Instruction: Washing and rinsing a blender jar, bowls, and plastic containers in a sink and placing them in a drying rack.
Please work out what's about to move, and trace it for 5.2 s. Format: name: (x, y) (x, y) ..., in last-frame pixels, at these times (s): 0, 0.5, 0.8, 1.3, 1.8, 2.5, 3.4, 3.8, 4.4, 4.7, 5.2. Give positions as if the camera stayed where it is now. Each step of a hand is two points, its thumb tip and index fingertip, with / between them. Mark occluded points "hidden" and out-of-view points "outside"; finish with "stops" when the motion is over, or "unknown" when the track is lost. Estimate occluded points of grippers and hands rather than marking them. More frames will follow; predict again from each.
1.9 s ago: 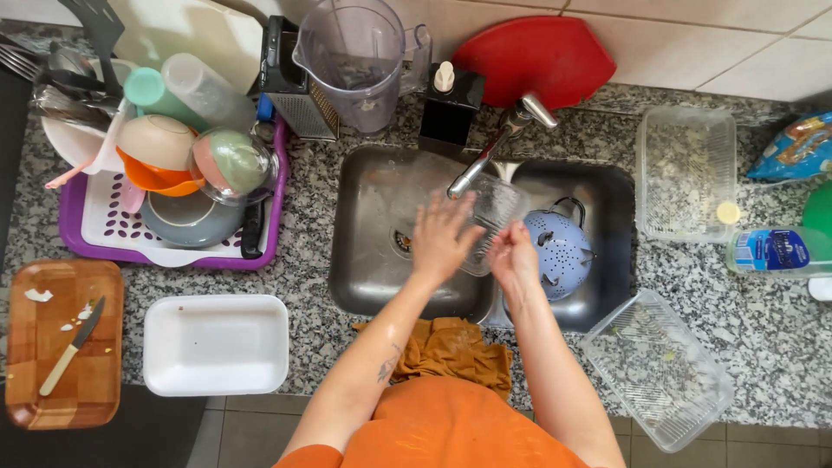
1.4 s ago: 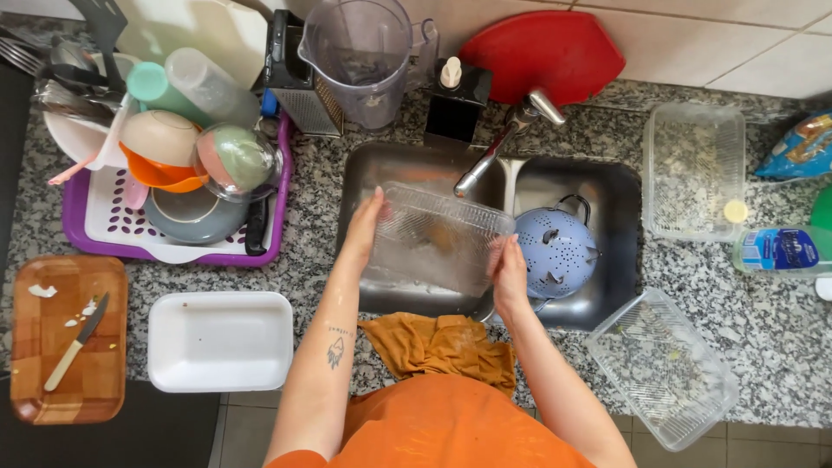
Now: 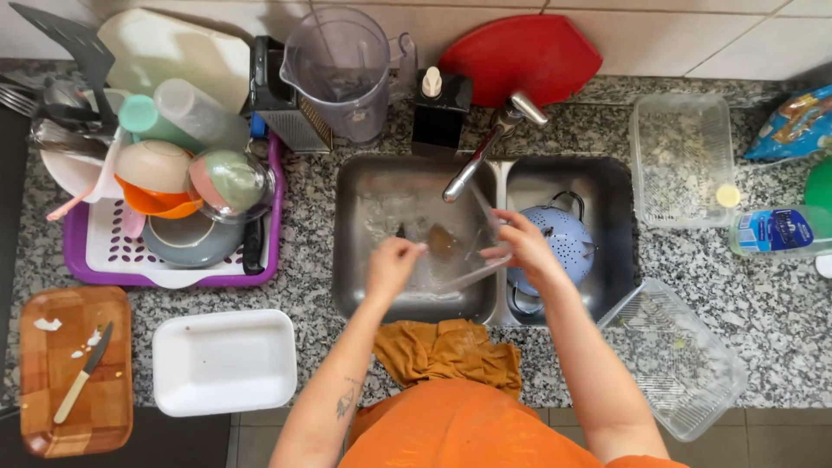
clear ribbed plastic container: (449, 231) (446, 221) (399, 211) (412, 218) (436, 226) (447, 223) (515, 304) (394, 338) (169, 132) (181, 148) (181, 148)
left hand: (428, 248)/(420, 250) (389, 211)/(388, 202) (360, 222)/(332, 190) (361, 238)/(345, 227) (414, 249)/(393, 244) (433, 246)/(431, 249) (369, 317)/(366, 308) (298, 309)/(303, 303) (164, 243)/(152, 213) (150, 224)/(139, 220) (247, 256)/(234, 255)
right hand: (497, 232)/(493, 211) (506, 237)/(505, 219) (438, 220)/(445, 207) (475, 201)/(470, 184) (475, 264)/(486, 223) (495, 281)/(507, 242) (558, 369)/(506, 354) (439, 426)/(421, 385) (110, 223)/(88, 187) (173, 236)/(170, 191) (491, 296)/(492, 287)

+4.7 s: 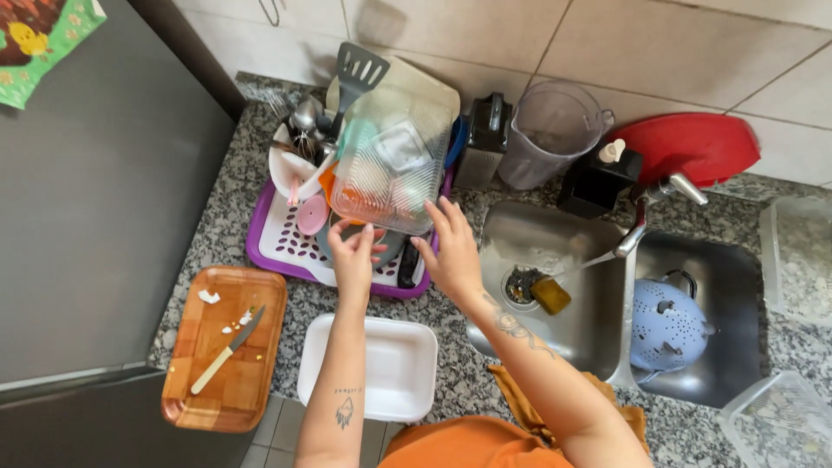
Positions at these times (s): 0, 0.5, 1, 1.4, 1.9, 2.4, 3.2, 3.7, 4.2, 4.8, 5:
clear ribbed plastic container: (780, 425) (780, 425) (783, 411) (581, 286) (560, 293) (613, 293) (559, 265) (543, 278) (591, 295) (585, 273) (579, 263)
left hand: (369, 227)/(350, 223) (426, 272)/(413, 269) (618, 333)/(606, 321) (523, 268)/(519, 263) (520, 284)/(506, 278) (538, 287)/(534, 280) (600, 300)/(594, 264) (536, 277)/(512, 265) (526, 309)/(523, 299) (527, 272)/(529, 251) (540, 261)/(569, 248)
right hand: (408, 241)/(422, 202) (660, 351)/(662, 343) outside (659, 311)/(663, 296) (637, 307)/(630, 297) (705, 317)/(716, 297) (572, 268)/(573, 266) (580, 279)/(578, 275) (672, 282)/(678, 267) (668, 291)/(678, 278) (632, 284)/(639, 272)

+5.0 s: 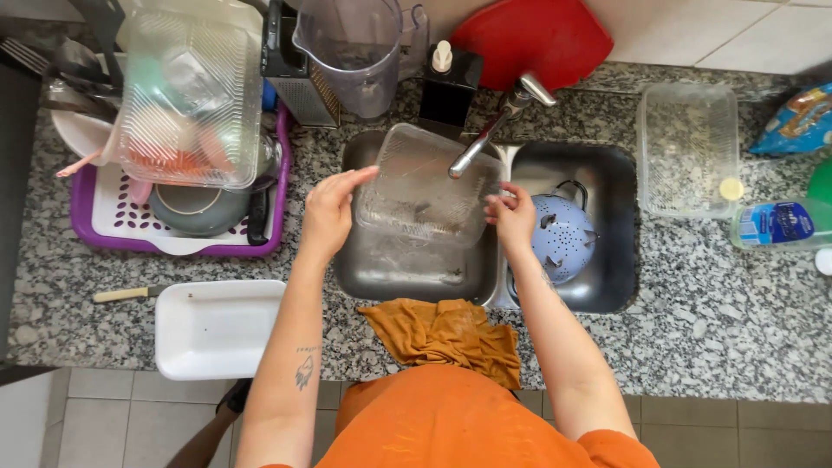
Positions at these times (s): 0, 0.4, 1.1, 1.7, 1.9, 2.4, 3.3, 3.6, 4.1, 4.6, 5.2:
clear ribbed plastic container: (429, 186) (403, 218) (479, 201) (398, 217) (391, 220) (166, 152) (159, 100) (168, 100) (175, 98) stops
white foam tray: (221, 329) (221, 329) (221, 329) (221, 329) (221, 329) (221, 329) (221, 329) (221, 329) (221, 329) (276, 310) (402, 203)
left hand: (352, 191)/(375, 173) (345, 200)/(340, 195) (411, 189)/(408, 182) (372, 213)/(338, 172) (358, 244)/(316, 188) (121, 228)/(44, 208) (125, 179)/(155, 186) (108, 161)/(128, 178) (133, 217)/(132, 221) (215, 344)/(210, 337) (346, 221)/(342, 217)
right hand: (491, 200)/(500, 186) (469, 199)/(458, 218) (536, 219)/(559, 200) (440, 246)/(440, 240) (431, 255)/(434, 246) (406, 270)/(412, 258) (420, 266)/(420, 262) (420, 266)/(418, 262) (421, 263)/(424, 258) (377, 273)/(373, 264) (468, 219)/(478, 192)

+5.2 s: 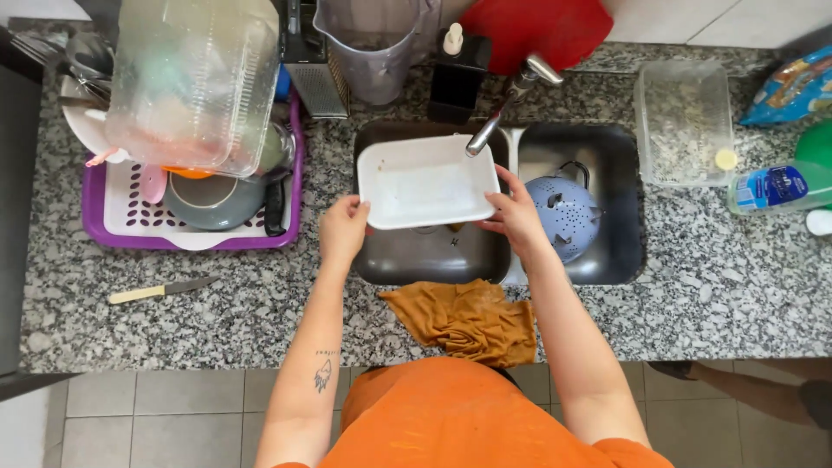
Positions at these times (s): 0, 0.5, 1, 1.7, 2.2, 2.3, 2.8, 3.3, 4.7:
white foam tray: (428, 181) (494, 187) (452, 173) (469, 199) (482, 179) (467, 176) (405, 190) (452, 195) (527, 251)
left hand: (368, 205)/(363, 203) (431, 219)/(427, 210) (395, 181)/(395, 164) (419, 227)/(407, 214) unknown
right hand: (490, 195)/(496, 169) (548, 206)/(556, 181) (483, 208)/(493, 193) (535, 219)/(534, 184) (501, 208)/(524, 200) (466, 201)/(493, 206) (445, 194)/(456, 191) (500, 191)/(496, 172) (568, 241)/(579, 235)

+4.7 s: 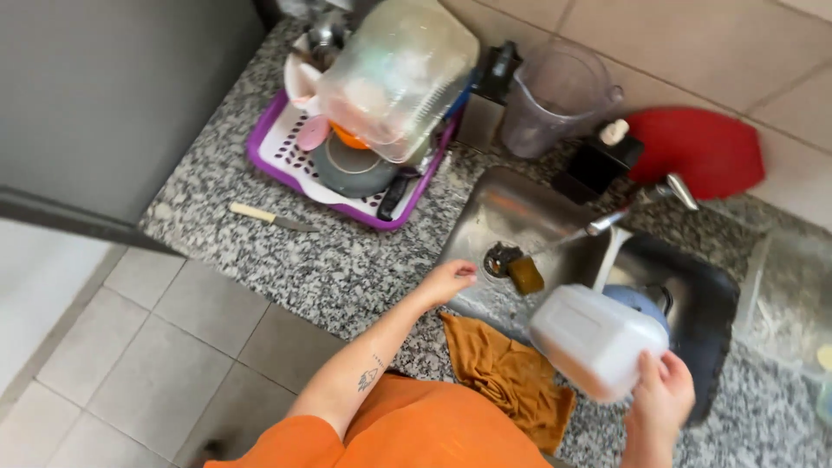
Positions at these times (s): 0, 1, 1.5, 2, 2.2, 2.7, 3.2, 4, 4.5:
white foam tray: (598, 341) (425, 35) (402, 55) stops
knife with cream handle: (273, 218) (273, 218) (273, 218) (314, 250) (419, 255) (561, 239) (559, 235) (523, 220) (527, 249)
yellow sponge: (525, 274) (525, 274) (525, 274) (525, 274) (525, 274) (525, 274) (525, 274) (519, 271) (529, 242)
left hand: (476, 279)/(477, 267) (357, 137)/(352, 113) (288, 132)/(289, 117) (290, 250)/(285, 242) (406, 252)/(410, 238) (571, 243)/(574, 235) (568, 234)/(574, 227) (510, 238)/(510, 224) (531, 249)/(527, 255)
right hand: (647, 350)/(658, 350) (414, 78)/(433, 76) (457, 190)/(458, 192) (554, 218)/(544, 223) (500, 245)/(502, 235) (538, 255)/(543, 251) (529, 249)/(532, 247) (508, 290)/(517, 267) (547, 227)/(529, 240)

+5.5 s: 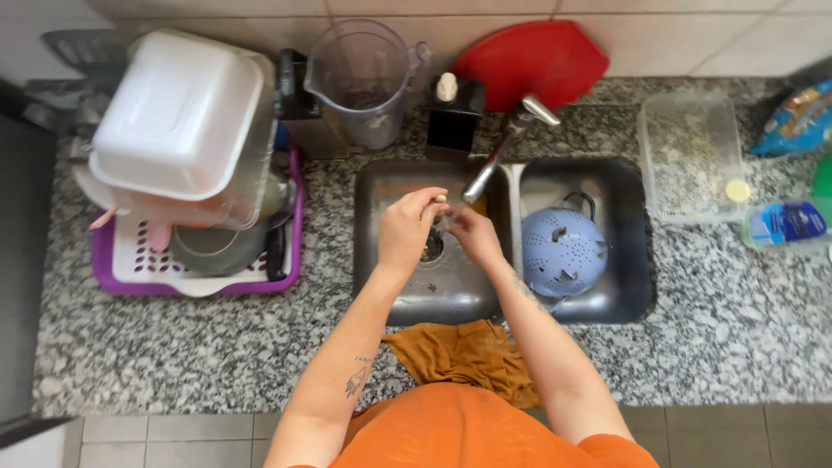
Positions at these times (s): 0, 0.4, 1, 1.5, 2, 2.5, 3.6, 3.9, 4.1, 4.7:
knife with cream handle: (441, 208) (118, 268) (39, 174) hidden hidden hidden hidden hidden hidden hidden
yellow sponge: (477, 205) (477, 205) (477, 205) (477, 205) (477, 205) (477, 205) (507, 183) (475, 121) (449, 112) (523, 181)
clear blender jar: (364, 82) (364, 82) (364, 82) (362, 80) (378, 239) (411, 238) (466, 210) stops
left hand: (445, 205)/(446, 197) (171, 187)/(184, 194) (57, 162)/(41, 149) (104, 260)/(102, 256) (299, 297)/(307, 266) (388, 260)/(373, 218) (447, 212)/(428, 188) (415, 124)/(437, 85) (424, 90)/(448, 69) (397, 189)/(406, 158)
right hand: (440, 229)/(444, 221) (427, 308)/(426, 296) (433, 293)/(435, 286) (372, 134)/(359, 99) (414, 270)/(418, 274) (482, 245)/(476, 230) (506, 175)/(517, 165) (480, 113)/(490, 101) (460, 99)/(468, 98) (529, 159)/(533, 151)

